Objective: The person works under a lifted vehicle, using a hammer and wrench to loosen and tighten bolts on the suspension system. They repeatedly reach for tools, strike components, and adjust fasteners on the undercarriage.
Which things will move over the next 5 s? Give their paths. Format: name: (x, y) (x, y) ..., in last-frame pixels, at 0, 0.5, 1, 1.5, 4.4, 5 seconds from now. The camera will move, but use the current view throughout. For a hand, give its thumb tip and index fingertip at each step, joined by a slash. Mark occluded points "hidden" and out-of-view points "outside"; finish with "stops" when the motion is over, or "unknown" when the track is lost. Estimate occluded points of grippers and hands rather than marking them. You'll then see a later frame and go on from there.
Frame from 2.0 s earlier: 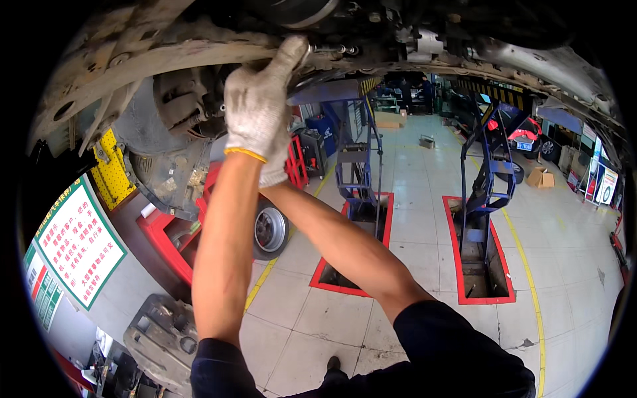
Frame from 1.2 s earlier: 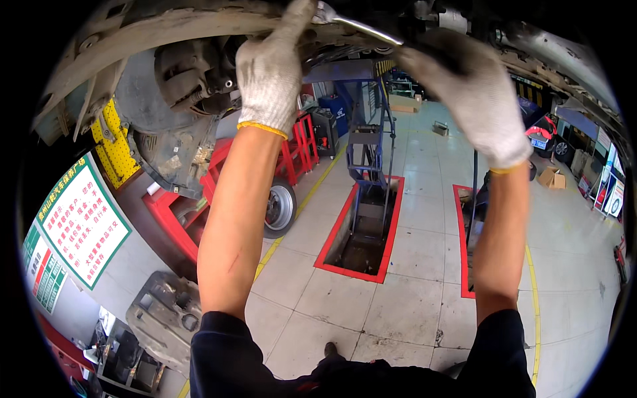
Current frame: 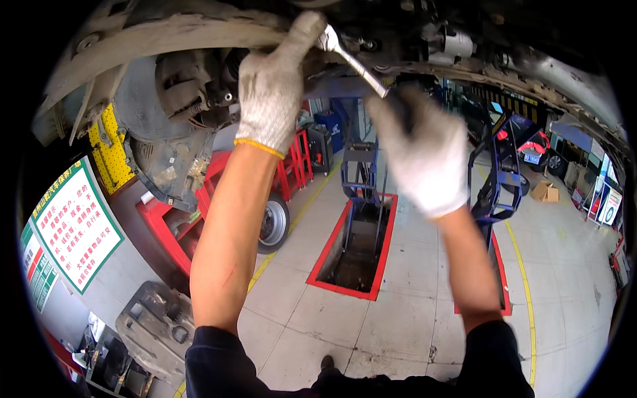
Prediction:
ratchet wrench with black handle and socket extension: (378, 88) (399, 63) (400, 80) (307, 44) (377, 119) (370, 103)
left hand: (315, 18)/(316, 44) (324, 21)/(316, 50) (317, 8)/(321, 43) (332, 54)/(289, 51) (309, 51)/(292, 50) (307, 38)/(274, 29)
right hand: (375, 102)/(388, 103) (395, 106)/(411, 106) (392, 118)/(398, 140) (236, 108)/(259, 88) (367, 141)/(360, 164) (404, 131)/(371, 143)

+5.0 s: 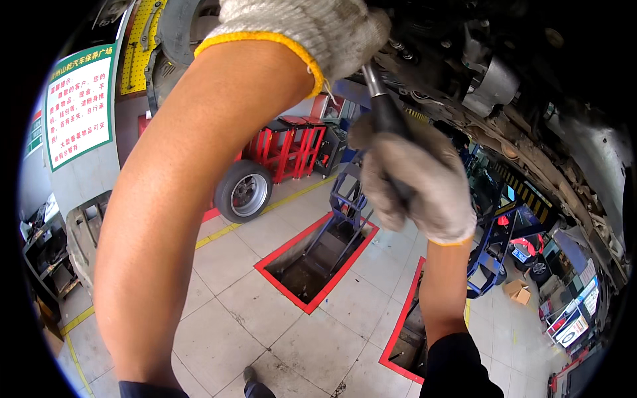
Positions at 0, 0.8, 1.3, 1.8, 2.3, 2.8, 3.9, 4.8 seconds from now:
ratchet wrench with black handle and socket extension: (378, 92) (418, 39) (409, 37) (402, 50) (393, 66) (381, 88) (436, 93) hidden
left hand: (358, 18)/outside (373, 26)/(358, 5) (374, 32)/(362, 11) (372, 34)/(344, 4) (353, 24)/(337, 9) (361, 24)/(324, 4) (365, 39)/(372, 17) (371, 30)/outside
right hand: (403, 137)/(362, 137) (281, 100)/(289, 86) (292, 116)/(306, 94) (290, 112)/(298, 94) (322, 119)/(328, 140) (372, 118)/(367, 146) (443, 120)/(429, 143) (261, 102)/(266, 101)

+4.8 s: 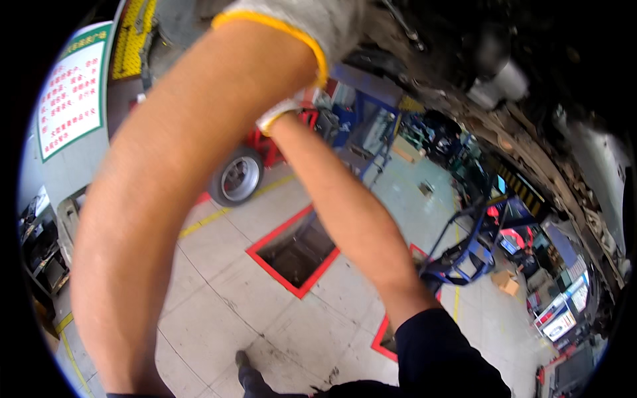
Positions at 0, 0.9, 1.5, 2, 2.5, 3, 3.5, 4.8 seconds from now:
ratchet wrench with black handle and socket extension: hidden hidden hidden (338, 91) (437, 60) (528, 74) (588, 101) hidden
left hand: outside outside outside outside (385, 6)/outside (367, 18)/outside (217, 291)/(219, 291) (291, 241)/(295, 240)
right hand: (228, 76)/(233, 76) (279, 86)/(285, 81) (282, 78)/(282, 74) (316, 90)/(318, 104) (435, 92)/(442, 98) (336, 115)/(369, 80) (563, 111)/(604, 109) (622, 235)/(625, 236)

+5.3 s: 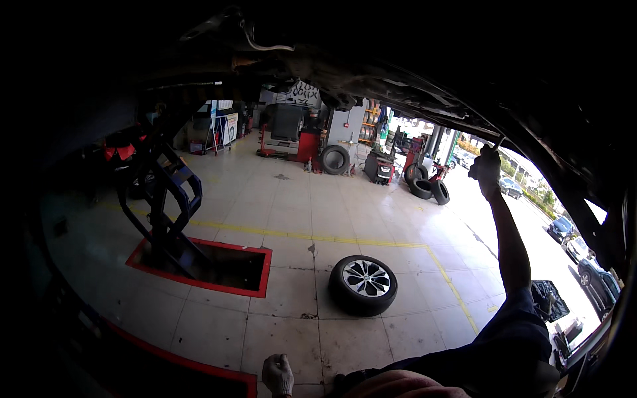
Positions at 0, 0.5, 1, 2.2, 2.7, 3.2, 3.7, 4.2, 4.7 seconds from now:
ratchet wrench with black handle and socket extension: (496, 146) hidden hidden (458, 158) (477, 181) (466, 160) (472, 159) (478, 180) (494, 182)
left hand: (281, 375)/(279, 378) (260, 393)/(257, 395) outside (480, 148)/(515, 137) (497, 132)/(499, 115) (497, 149)/(507, 132) (501, 149)/(510, 137) (506, 146)/(507, 137) (494, 142)/(492, 135)
right hand: (478, 149)/(474, 158) (470, 186)/(465, 195) (454, 161)/(448, 167) (459, 163)/(454, 151) (481, 189)/(480, 202) (454, 159)/(452, 158) (452, 159)/(449, 152) (477, 200)/(472, 200) (501, 196)/(497, 189)

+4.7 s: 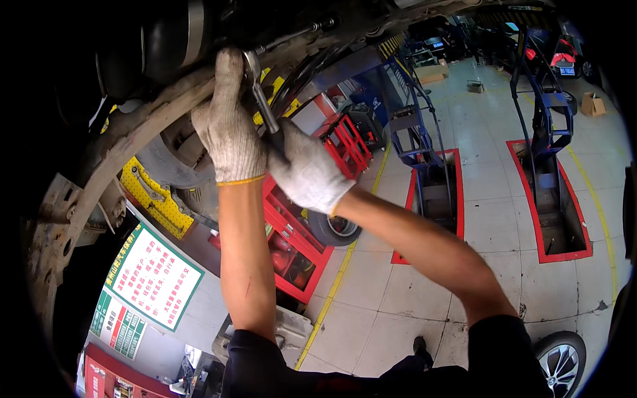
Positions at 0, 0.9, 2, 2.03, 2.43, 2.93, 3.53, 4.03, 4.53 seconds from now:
ratchet wrench with black handle and socket extension: (271, 123) (310, 99) (312, 99) (310, 114) (332, 66) (306, 123) (312, 121) (272, 123) (287, 122)
left hand: (229, 56)/(242, 54) (220, 78)/(231, 72) (222, 76)/(227, 75) (225, 72)/(232, 72) (236, 78)/(233, 80) (237, 70)/(247, 78) (239, 74)/(237, 78) (246, 68)/(245, 72) (237, 66)/(245, 72)
right hand: (265, 149)/(270, 133) (306, 123)/(319, 118) (315, 123)/(331, 119) (306, 130)/(319, 127) (329, 95)/(357, 102) (304, 137)/(328, 131) (303, 143)/(318, 134) (266, 161)/(277, 132) (277, 149)/(288, 134)

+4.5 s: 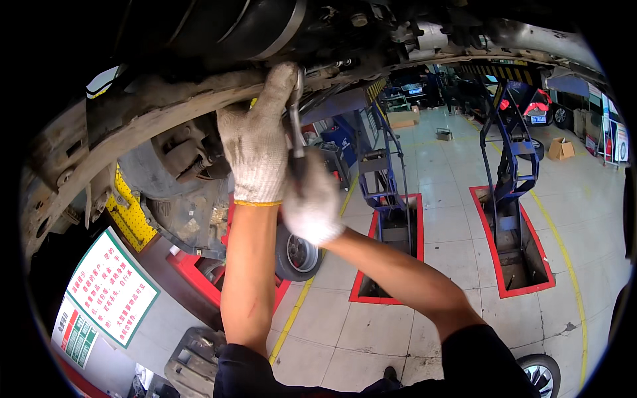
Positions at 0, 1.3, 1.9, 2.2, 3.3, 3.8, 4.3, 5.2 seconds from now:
ratchet wrench with black handle and socket extension: (298, 142) (286, 145) (344, 137) (313, 146) outside outside hidden hidden
left hand: (284, 74)/(280, 83) (282, 71)/(281, 77) (291, 73)/(279, 78) (291, 77)/(275, 85) (298, 356)/(320, 351) outside unknown
right hand: (283, 168)/(296, 155) (277, 166)/(290, 148) (335, 154)/(344, 155) (299, 160)/(305, 163) outside outside unknown

